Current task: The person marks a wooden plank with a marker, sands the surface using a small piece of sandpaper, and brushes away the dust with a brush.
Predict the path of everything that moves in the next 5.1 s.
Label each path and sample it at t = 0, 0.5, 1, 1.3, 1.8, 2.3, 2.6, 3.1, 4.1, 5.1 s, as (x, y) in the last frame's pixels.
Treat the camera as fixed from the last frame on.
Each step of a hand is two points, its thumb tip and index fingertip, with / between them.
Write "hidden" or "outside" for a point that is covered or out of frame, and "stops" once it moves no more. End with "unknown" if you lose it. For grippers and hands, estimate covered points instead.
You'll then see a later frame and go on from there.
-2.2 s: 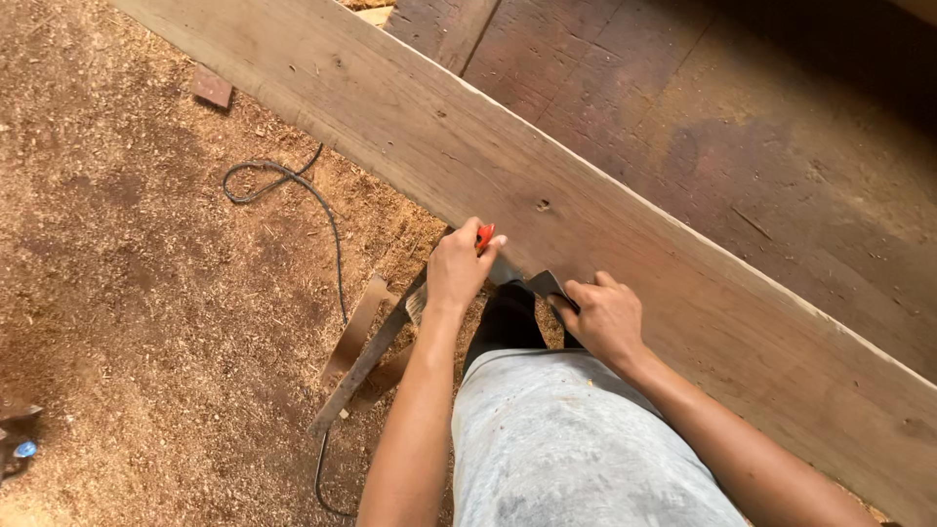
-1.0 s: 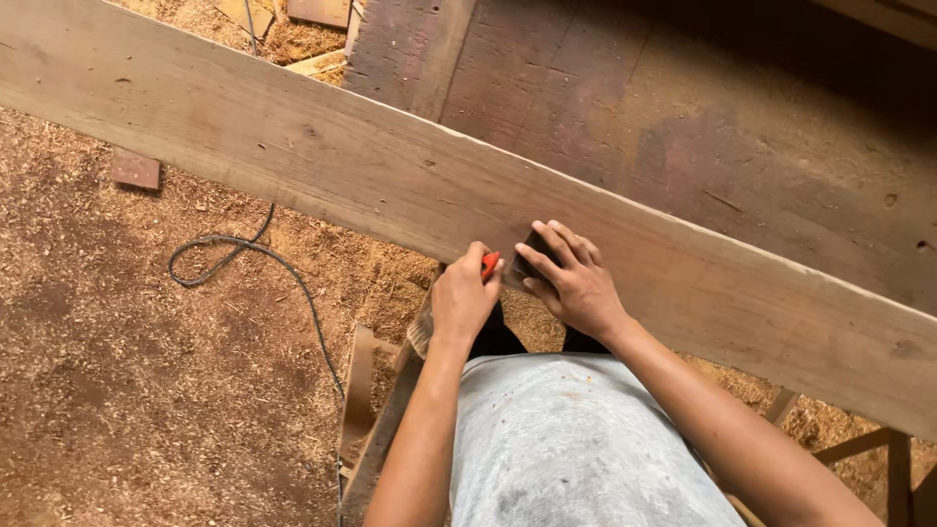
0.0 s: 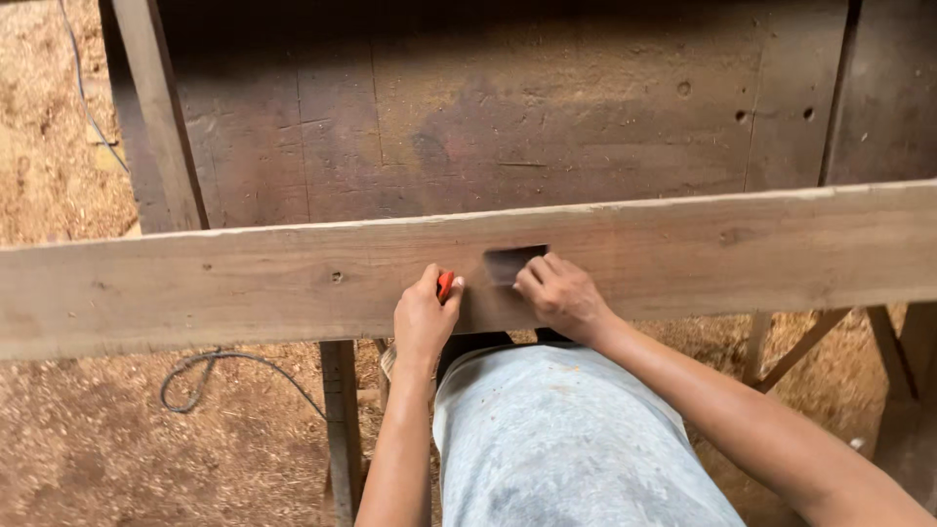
small dark piece of sandpaper: (512, 263) (583, 233) (538, 249) (572, 237) (569, 285) (568, 271) (570, 266) (585, 241) (543, 226) (526, 231)
brush with red handle: (442, 287) (442, 289) (447, 289) (461, 290) (509, 292) (510, 280) (504, 281) (467, 299) (444, 295) (446, 290)
left hand: (459, 278)/(444, 279) (460, 288)/(438, 293) (463, 286)/(441, 293) (478, 290)/(454, 294) (524, 287)/(503, 293) (528, 273)/(507, 283) (523, 273)/(499, 283) (485, 302)/(461, 304) (459, 309)/(438, 293) (458, 308)/(439, 293)
right hand: (519, 280)/(525, 278) (574, 238)/(589, 240) (527, 275)/(526, 268) (558, 269)/(546, 272) (583, 303)/(571, 295) (574, 273)/(582, 276) (566, 271)/(579, 278) (544, 261)/(553, 272) (532, 231)/(534, 256) (512, 234)/(520, 256)

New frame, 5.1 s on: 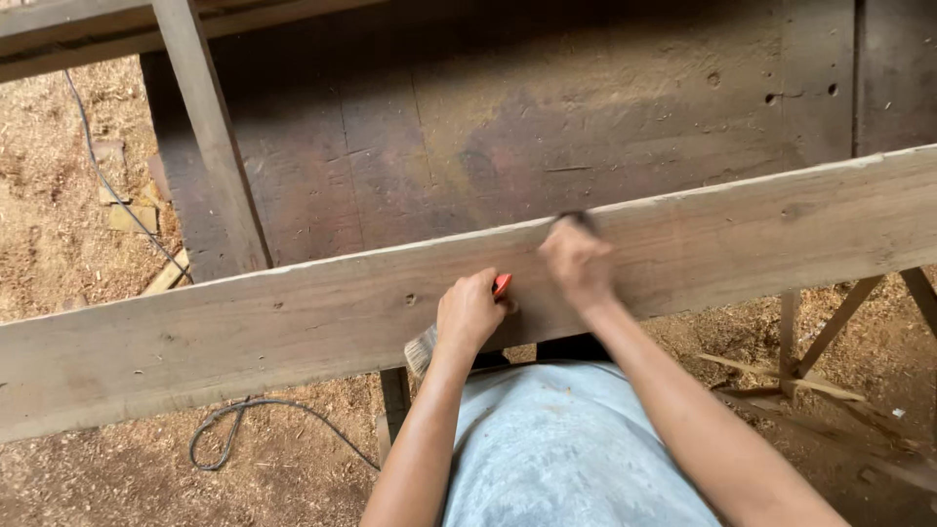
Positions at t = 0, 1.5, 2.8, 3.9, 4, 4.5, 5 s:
small dark piece of sandpaper: (574, 222) (553, 267) (588, 264) (634, 262) (608, 270) (653, 257) (619, 288)
brush with red handle: (499, 287) (512, 272) (492, 269) (531, 302) (545, 298) (562, 301) (559, 295)
left hand: (513, 303)/(493, 290) (525, 274)/(509, 270) (505, 272)/(488, 271) (550, 291)/(527, 305) (563, 292)/(539, 302) (581, 292)/(557, 301) (581, 284)/(554, 298)
right hand: (561, 227)/(568, 248) (561, 267)/(567, 277) (561, 283)/(568, 298) (598, 282)/(606, 282) (596, 297)/(606, 294) (622, 282)/(630, 280) (617, 310)/(626, 302)

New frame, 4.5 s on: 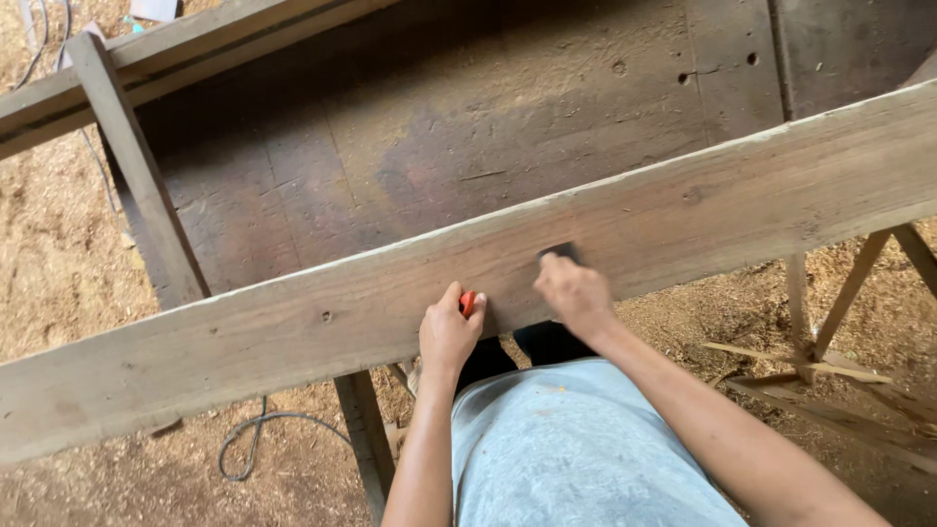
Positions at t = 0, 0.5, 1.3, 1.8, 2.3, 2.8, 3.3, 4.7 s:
small dark piece of sandpaper: (558, 256) (523, 289) (571, 278) (482, 295) (520, 247) (524, 226) (425, 255) (414, 236)
brush with red handle: (466, 305) (462, 299) (452, 295) (406, 303) (401, 303) (370, 304) (377, 287) (357, 293)
left hand: (482, 295)/(462, 306) (481, 287)/(459, 303) (471, 290)/(448, 301) (420, 295)/(408, 299) (415, 294)/(402, 312) (381, 287)/(376, 315) (388, 269)/(382, 294) (365, 276)/(366, 294)
right hand: (529, 283)/(538, 280) (522, 310)/(531, 302) (542, 289)/(548, 302) (481, 312)/(489, 310) (489, 265)/(495, 278) (496, 242)/(507, 257) (430, 273)/(436, 275) (431, 270)/(414, 256)

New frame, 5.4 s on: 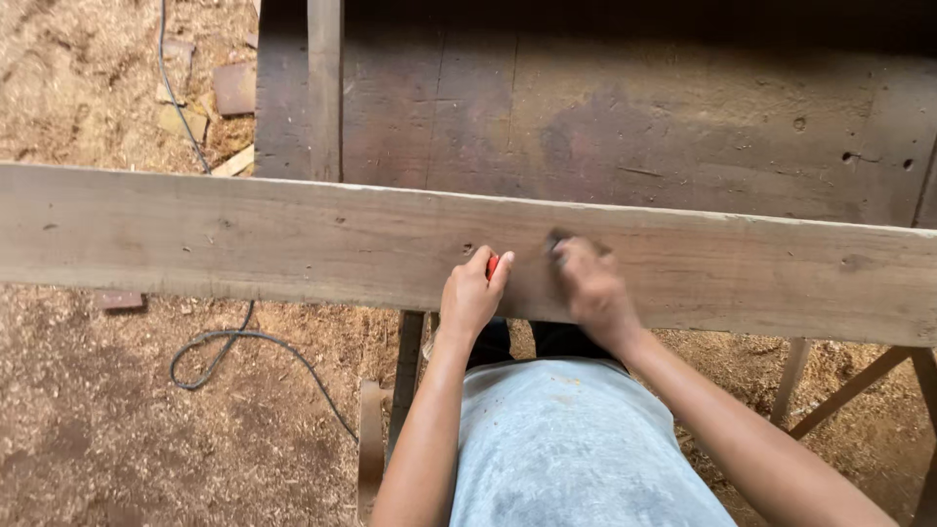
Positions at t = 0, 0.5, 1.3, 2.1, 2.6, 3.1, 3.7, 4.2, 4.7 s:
small dark piece of sandpaper: (562, 244) (591, 263) (563, 300) (622, 291) (627, 308) (684, 311) (648, 306) (687, 272) (647, 278)
brush with red handle: (492, 266) (489, 272) (498, 277) (526, 296) (549, 308) (568, 306) (580, 323) (582, 316) (586, 317)
left hand: (508, 258)/(489, 275) (510, 261)/(492, 275) (517, 267)/(496, 279) (544, 296)/(520, 294) (565, 311)/(540, 308) (588, 306)/(559, 311) (602, 319)/(573, 323) (605, 319)/(575, 320) (608, 317)/(579, 314)
right hand: (573, 272)/(562, 258) (587, 297)/(577, 290) (582, 312)/(577, 305) (610, 319)/(609, 307) (620, 315)/(625, 316) (642, 330)/(641, 341) (646, 334)/(651, 330) (650, 295)/(652, 305) (646, 285)/(654, 285)

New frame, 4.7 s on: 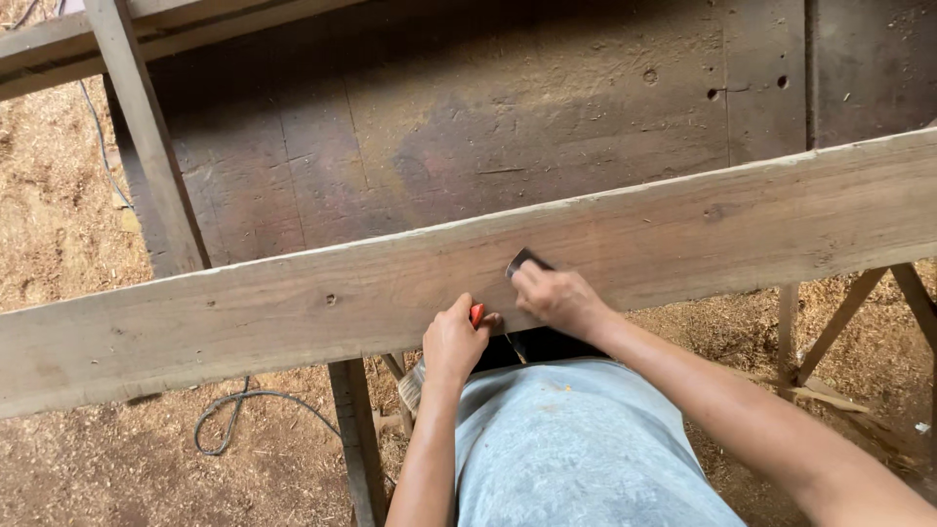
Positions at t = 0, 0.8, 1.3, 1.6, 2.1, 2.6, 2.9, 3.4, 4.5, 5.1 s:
small dark piece of sandpaper: (526, 265) (539, 212) (485, 248) (474, 249) (472, 282) (489, 250) (437, 270) (353, 310) (252, 279) (257, 282)
brush with red handle: (476, 316) (457, 315) (412, 321) (417, 312) (426, 302) (418, 302) (370, 313) (303, 327) (237, 343) (237, 342)
left hand: (498, 312)/(470, 315) (476, 319)/(451, 317) (432, 319)/(409, 323) (432, 310)/(414, 312) (441, 295)/(422, 294) (425, 299)/(421, 299) (376, 310)/(375, 309) (304, 323)/(309, 323) (236, 341)/(243, 340) (234, 341)/(247, 343)
right hand: (526, 272)/(536, 270) (518, 251)/(524, 260) (483, 264)/(493, 269) (468, 263)/(479, 265) (465, 304)/(474, 300) (476, 287)/(484, 287) (449, 309)/(444, 297) (369, 315)/(362, 310) (275, 309)/(257, 301) (286, 305)/(266, 294)

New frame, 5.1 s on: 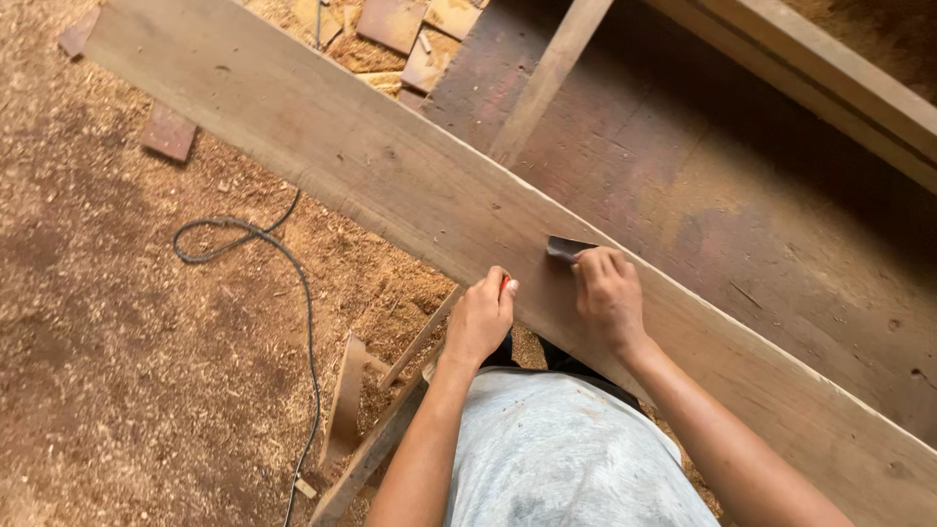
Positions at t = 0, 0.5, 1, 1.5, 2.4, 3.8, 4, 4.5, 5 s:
small dark piece of sandpaper: (568, 250) (535, 279) (533, 306) (544, 325) (606, 356) (657, 386) (696, 404) (603, 348) (567, 342)
brush with red handle: (504, 283) (498, 277) (500, 276) (518, 285) (589, 316) (659, 349) (644, 338) (528, 374) (514, 276)
left hand: (512, 283)/(505, 288) (508, 273)/(500, 276) (510, 271)/(502, 273) (530, 281)/(522, 281) (606, 313)/(595, 312) (675, 350)/(658, 347) (661, 339)/(643, 335) (613, 314)/(601, 314) (525, 271)/(514, 272)
right hand: (578, 291)/(573, 269) (538, 307)/(549, 297) (532, 330)/(533, 292) (540, 342)/(554, 295) (601, 374)/(621, 329) (648, 400)/(679, 369) (682, 411)/(713, 377) (592, 367)/(612, 320) (556, 361)/(576, 306)

